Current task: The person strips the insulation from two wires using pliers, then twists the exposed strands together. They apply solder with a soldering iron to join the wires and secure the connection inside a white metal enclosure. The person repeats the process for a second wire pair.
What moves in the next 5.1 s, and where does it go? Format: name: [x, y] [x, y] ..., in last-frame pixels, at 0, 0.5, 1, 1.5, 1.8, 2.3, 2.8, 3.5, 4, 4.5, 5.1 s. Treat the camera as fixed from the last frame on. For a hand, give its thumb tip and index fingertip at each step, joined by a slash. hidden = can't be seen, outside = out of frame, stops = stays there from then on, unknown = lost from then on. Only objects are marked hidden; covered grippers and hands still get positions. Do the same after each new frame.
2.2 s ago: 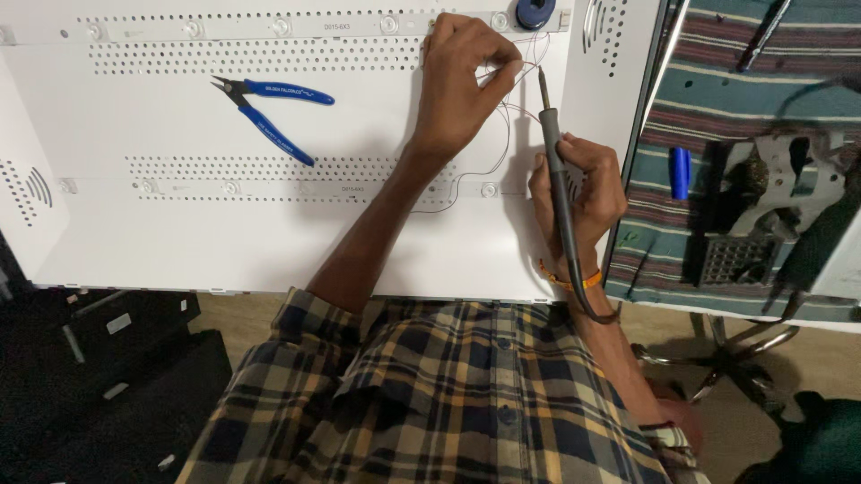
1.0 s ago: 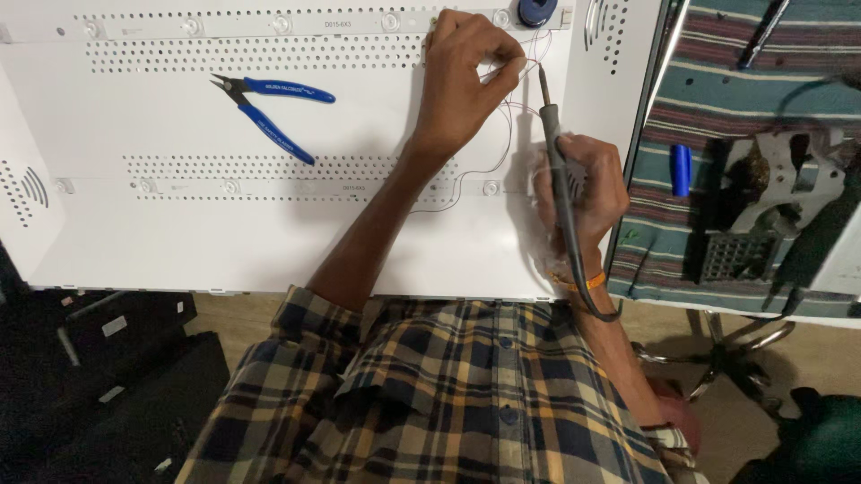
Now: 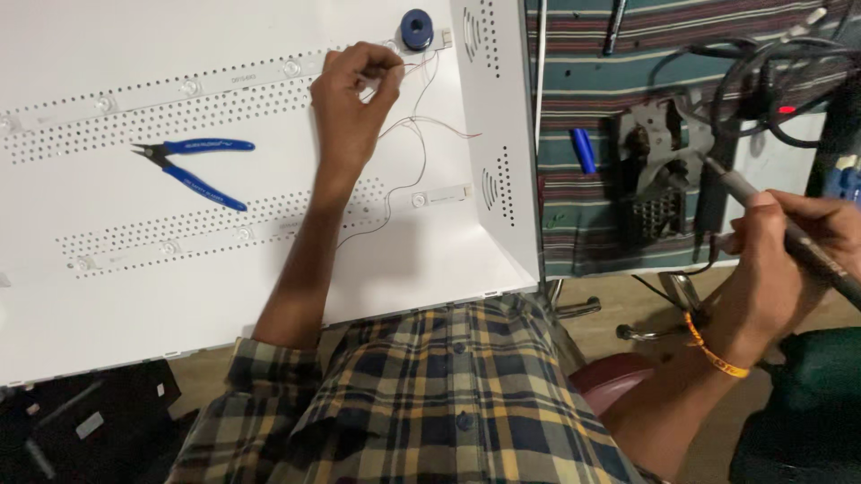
gray soldering iron: [760, 204] [697, 188] [702, 168] stops
blue-handled cutting pliers: [188, 161] [188, 161] [188, 161] [187, 138] [186, 130] [642, 7] [563, 110] [546, 99] [548, 102] [547, 102] [548, 95]
thin red and black wires: [412, 121] [409, 114] [410, 101] [419, 82] [429, 81] [451, 93] [474, 105] [466, 109] stops
left hand: [399, 71]/[397, 69] [388, 58]/[387, 56] [383, 53]/[379, 48] [401, 19]/[394, 19] [406, 32]/[403, 23] [502, 24]/[500, 16] [513, 38]/[510, 36] [517, 35]/[518, 34] stops
right hand: [767, 200]/[772, 196] [681, 162]/[689, 174] [547, 206]/[547, 211] [218, 165]/[209, 95] [219, 160]/[214, 103] [639, 32]/outside [544, 117]/[560, 79] [529, 110]/[543, 74] [530, 109]/[541, 77] [528, 107]/[535, 81] [535, 102]/[532, 87]

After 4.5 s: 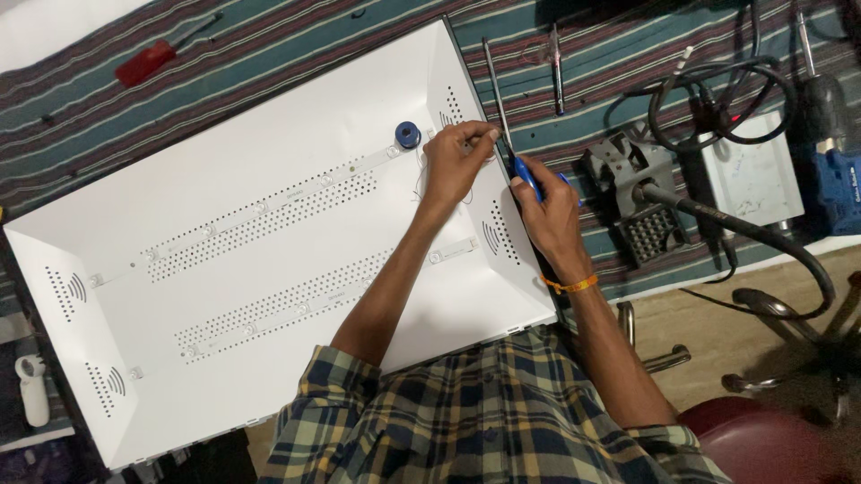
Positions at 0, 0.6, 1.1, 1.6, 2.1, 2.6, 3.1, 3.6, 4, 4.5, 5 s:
blue-handled cutting pliers: [525, 173] [525, 168] [541, 158] [567, 168] [535, 176] [548, 171] [549, 165] [518, 159] stops
thin red and black wires: [468, 194] [467, 193] [455, 184] [425, 208] [425, 207] [432, 197] [462, 181] [470, 190] [470, 195] stops
left hand: [496, 133]/[497, 129] [494, 133]/[498, 130] [471, 133]/[476, 127] [369, 126]/[393, 122] [413, 196]/[411, 186] [422, 155]/[422, 150] [477, 121]/[476, 118] [485, 124]/[480, 124] [487, 131]/[482, 128] stops
right hand: [517, 180]/[519, 159] [522, 175]/[519, 164] [547, 170]/[537, 148] [601, 158]/[564, 153] [561, 168]/[531, 165] [568, 172]/[544, 164] [549, 173]/[545, 151] [512, 170]/[515, 139] stops

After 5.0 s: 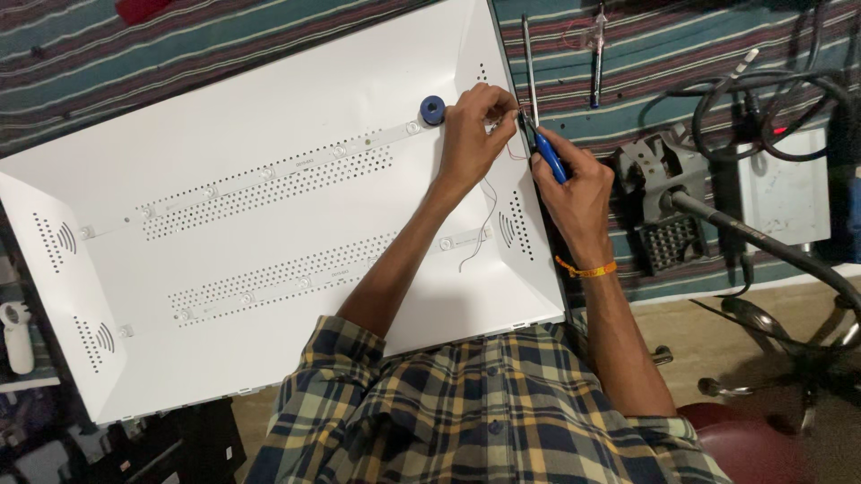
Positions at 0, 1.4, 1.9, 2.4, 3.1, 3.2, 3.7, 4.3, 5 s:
gray soldering iron: [700, 210] [700, 210] [700, 210] [700, 210] [700, 210] [700, 210] [710, 219] [544, 189] [476, 160]
blue solder spool: [432, 109] [432, 109] [427, 103] [544, 20] [530, 34] stops
thin red and black wires: [486, 181] [469, 194] [443, 189] [452, 195] [447, 199] [447, 199] [447, 199] [454, 210] [458, 214]
left hand: [514, 114]/[510, 110] [437, 118]/[435, 116] [422, 127]/[420, 123] [441, 113]/[439, 108] [435, 126]/[436, 118] [437, 127]/[437, 120] [451, 130]/[449, 122] [455, 137]/[453, 131] [458, 144]/[454, 137]
right hand: [539, 156]/[545, 125] [545, 150]/[572, 116] [438, 115]/[425, 83] [534, 27]/outside [756, 268]/[751, 267] [759, 260]/[752, 259] [723, 236]/[734, 223] [562, 212]/[573, 204] [493, 189]/[505, 178]

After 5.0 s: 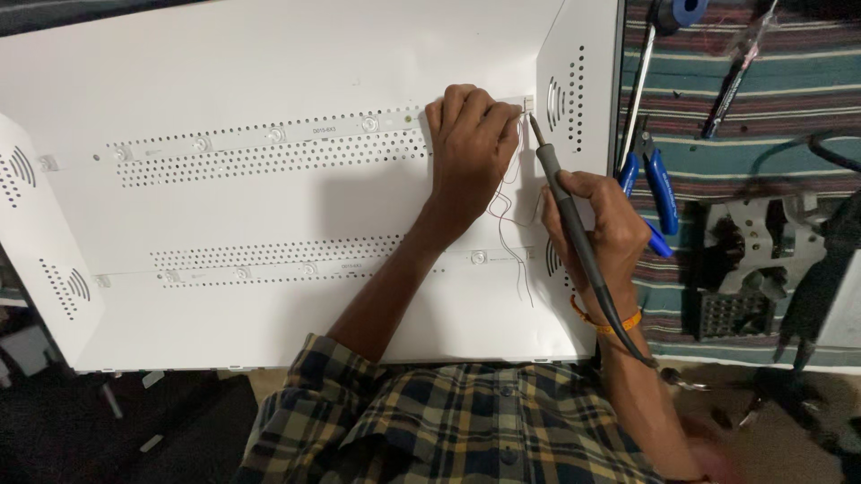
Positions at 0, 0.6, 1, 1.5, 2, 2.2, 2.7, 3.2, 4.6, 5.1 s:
gray soldering iron: [554, 177] [551, 175] [552, 174] [551, 173] [543, 174] [541, 174] [542, 175] [542, 174] [595, 166] [599, 159]
thin red and black wires: [500, 212] [502, 215] [503, 215] [503, 215] [502, 216] [501, 216] [514, 216] [514, 215] [500, 183] [496, 169]
left hand: [518, 121]/[516, 113] [521, 120]/[518, 113] [522, 119]/[518, 114] [522, 118]/[518, 115] [523, 118]/[517, 113] [521, 118]/[516, 115] [521, 116]/[516, 116] [519, 116]/[518, 115] [486, 117]/[491, 108] [503, 124]/[504, 114]
right hand: [548, 189]/[567, 180] [545, 194]/[557, 181] [546, 193]/[558, 182] [546, 193]/[560, 181] [537, 199]/[544, 183] [539, 207]/[541, 185] [542, 207]/[539, 185] [540, 215]/[529, 190] [590, 183]/[605, 172] [594, 178]/[613, 171]

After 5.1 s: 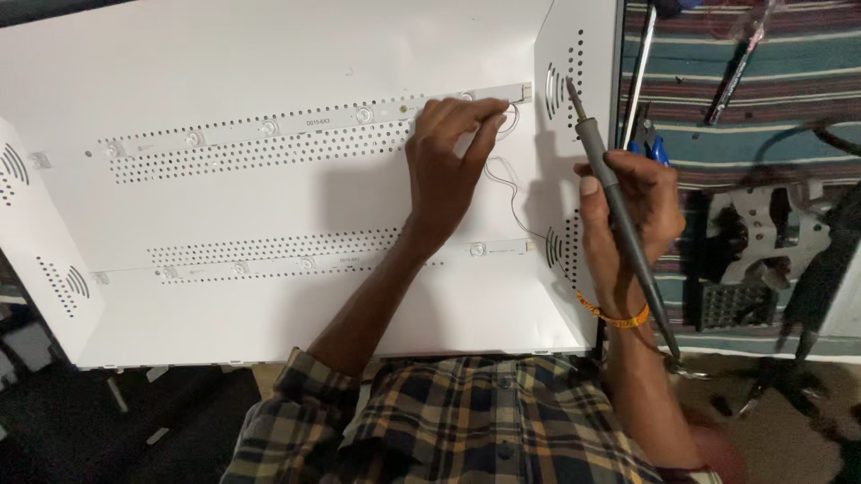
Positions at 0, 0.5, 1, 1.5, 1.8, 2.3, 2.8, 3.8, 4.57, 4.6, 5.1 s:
gray soldering iron: [597, 155] [634, 114] outside outside outside [628, 85] [677, 61] [613, 56] [612, 57] [612, 56] [687, 61]
blue solder spool: [677, 4] [677, 4] [693, 1] [565, 33] [527, 45] [488, 63] [484, 82] [490, 90] [489, 87] [489, 87] outside
left hand: [500, 118]/[501, 107] [508, 82]/[508, 77] [492, 76]/[478, 97] [543, 69]/outside [539, 72]/[538, 19] [498, 77]/[497, 48] [488, 100]/[500, 62] [489, 105]/[508, 69] [492, 101]/[507, 69] [491, 101]/[507, 69] outside
right hand: [593, 172]/[612, 165] [631, 123]/[650, 114] [673, 22]/[713, 7] [565, 56]/[631, 9] [573, 47]/[589, 22] [623, 106]/[635, 81] [719, 40]/[698, 70] [636, 16]/[637, 66] [637, 14]/[636, 63] [639, 12]/[637, 62] [733, 41]/[701, 82]

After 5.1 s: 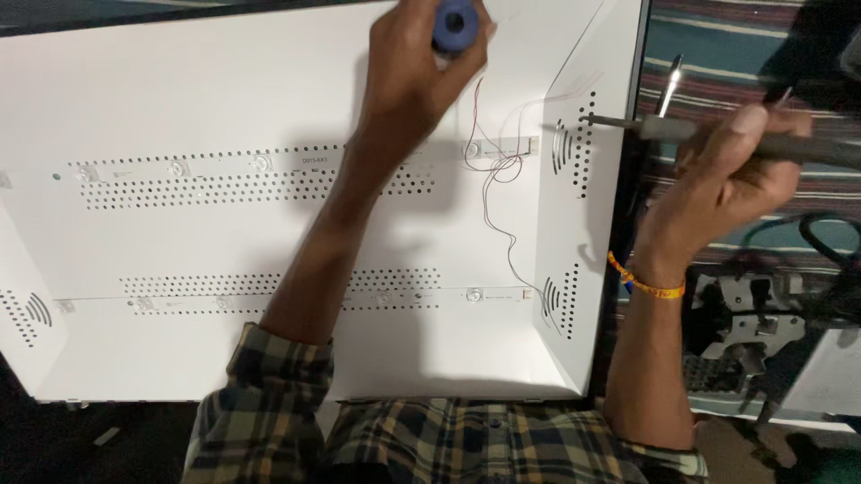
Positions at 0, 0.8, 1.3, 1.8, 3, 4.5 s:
gray soldering iron: [693, 133] [705, 175] [698, 156] [696, 162] [617, 133] [622, 133]
thin red and black wires: [490, 175] [488, 179] [489, 196] [494, 203] [497, 219] [497, 224]
left hand: [488, 28]/[475, 12] [459, 111]/[451, 117] [505, 124]/[509, 122] [508, 138]/[514, 139] [524, 135]/[520, 133] [525, 138]/[521, 138]
right hand: [740, 124]/[703, 153] [754, 183]/[715, 196] [731, 164]/[709, 172] [730, 171]/[710, 173] [639, 107]/[639, 151] [645, 110]/[640, 146]

